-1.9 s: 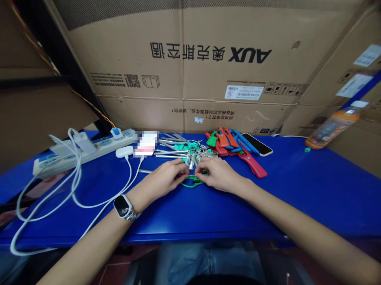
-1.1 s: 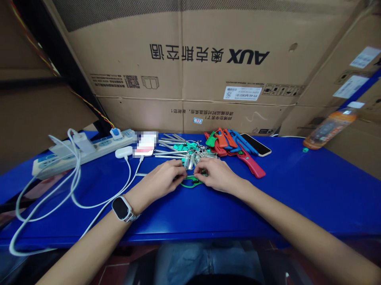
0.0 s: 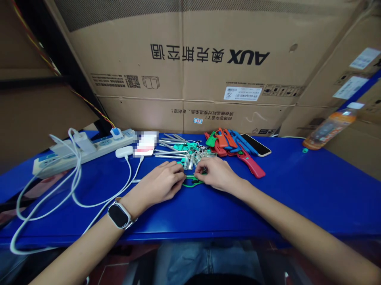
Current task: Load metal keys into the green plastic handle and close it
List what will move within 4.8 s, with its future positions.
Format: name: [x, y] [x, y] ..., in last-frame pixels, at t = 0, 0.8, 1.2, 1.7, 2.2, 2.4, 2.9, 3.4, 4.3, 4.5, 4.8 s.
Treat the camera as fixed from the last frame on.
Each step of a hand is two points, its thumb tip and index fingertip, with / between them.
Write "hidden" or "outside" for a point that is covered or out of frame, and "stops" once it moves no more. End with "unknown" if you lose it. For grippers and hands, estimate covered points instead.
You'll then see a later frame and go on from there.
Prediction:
long silver metal tube: [138, 180] [138, 181] [141, 178] [141, 179] [141, 178] [140, 178] [136, 182] [171, 176] [177, 179] stops
left hand: [183, 180]/[183, 184] [182, 186]/[186, 184] [183, 187]/[186, 184] [187, 187]/[188, 182] [188, 186]/[184, 184] [187, 187]/[185, 184] [188, 187]/[183, 180] [176, 176]/[182, 175] [180, 181]/[178, 183] [180, 180]/[179, 184] [179, 180]/[180, 179]
right hand: [197, 174]/[197, 176] [192, 175]/[191, 177] [193, 175]/[192, 177] [193, 177]/[191, 178] [193, 185]/[195, 185] [191, 188]/[193, 185] [199, 176]/[195, 180] [202, 177]/[198, 181] [200, 177]/[200, 181] [200, 178]/[200, 181] [199, 173]/[199, 176]

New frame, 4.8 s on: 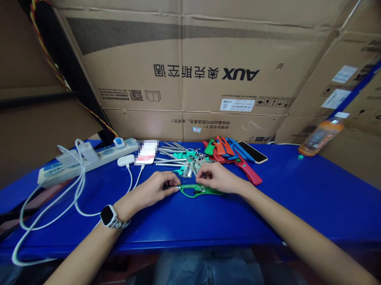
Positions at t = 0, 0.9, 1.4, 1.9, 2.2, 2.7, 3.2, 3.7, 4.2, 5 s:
small teal plastic trigger: [180, 172] [182, 168] [179, 172] [190, 189] [193, 189] [196, 188] [197, 187] [196, 185] stops
long silver metal tube: [177, 186] [168, 187] stops
left hand: [179, 187]/[180, 187] [178, 170]/[179, 169] [176, 172]/[178, 173] [183, 186]/[187, 188] [187, 186]/[190, 187] [191, 186]/[192, 188] [189, 191]/[189, 190] [188, 191]/[187, 194] [189, 191]/[187, 194] [188, 189]/[190, 189]
right hand: [198, 181]/[198, 183] [184, 173]/[187, 168] [197, 176]/[196, 175] [203, 191]/[200, 185] [202, 190]/[199, 186] [194, 188]/[195, 183] [195, 188]/[193, 187] [195, 186]/[192, 187] [196, 185]/[195, 186] [202, 179]/[196, 172]

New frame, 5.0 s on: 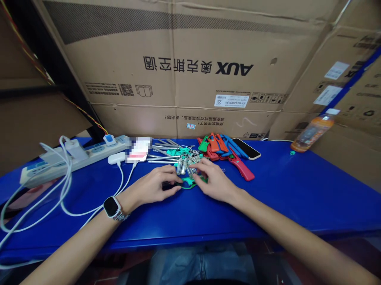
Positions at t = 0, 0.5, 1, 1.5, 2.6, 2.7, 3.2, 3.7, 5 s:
green plastic handle base shell: [192, 184] [201, 180] [201, 180] [201, 180] [192, 183] [193, 183] [196, 182] [195, 183] [192, 179]
green plastic handle cover shell: [204, 145] [203, 144] [198, 148] [192, 159] [193, 180] [194, 180] [197, 179] [196, 179] [193, 177]
long silver metal tube: [161, 184] [161, 184] [161, 184] [161, 184] hidden hidden hidden hidden [162, 173]
left hand: [180, 187]/[183, 187] [190, 159]/[185, 166] [188, 163]/[191, 148] [184, 166]/[185, 156] [174, 185]/[175, 183] [174, 184]/[174, 183] [177, 184]/[176, 183] [176, 185]/[174, 183] [176, 178]/[177, 177]
right hand: [195, 176]/[189, 170] [203, 152]/[203, 152] [209, 151]/[211, 152] [205, 158]/[205, 149] [199, 185]/[196, 178] [200, 185]/[197, 177] [203, 183]/[199, 176] [204, 183]/[199, 176] [200, 185]/[202, 181]

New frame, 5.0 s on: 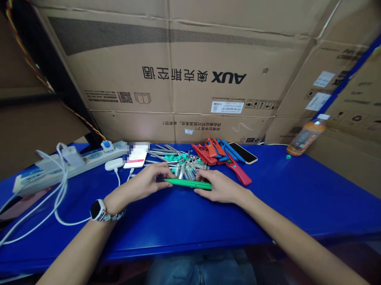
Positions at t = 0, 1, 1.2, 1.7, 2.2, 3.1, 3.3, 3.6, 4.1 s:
green plastic handle base shell: [190, 185] [191, 176] [190, 176] [189, 192] stops
green plastic handle cover shell: [190, 183] [191, 173] [190, 173] [189, 190] stops
long silver metal tube: [160, 180] [148, 143] [148, 145] [122, 195] [122, 198] [120, 203] stops
small purple-handled screwdriver: hidden hidden hidden [204, 180] [205, 179] [213, 158] [210, 169] [202, 153] [213, 178]
left hand: [174, 184]/[175, 183] [173, 167]/[176, 156] [178, 174]/[183, 162] [183, 196]/[183, 193] [188, 193]/[186, 188] [186, 174]/[189, 171] [188, 174]/[189, 172] [185, 174]/[188, 174] [190, 168]/[193, 167]
right hand: [198, 191]/[200, 187] [193, 180]/[200, 187] [193, 181]/[199, 187] [208, 170]/[209, 176] [204, 178]/[205, 179] [205, 160]/[206, 161] [205, 167]/[204, 168] [197, 150]/[197, 152] [198, 164]/[198, 162]

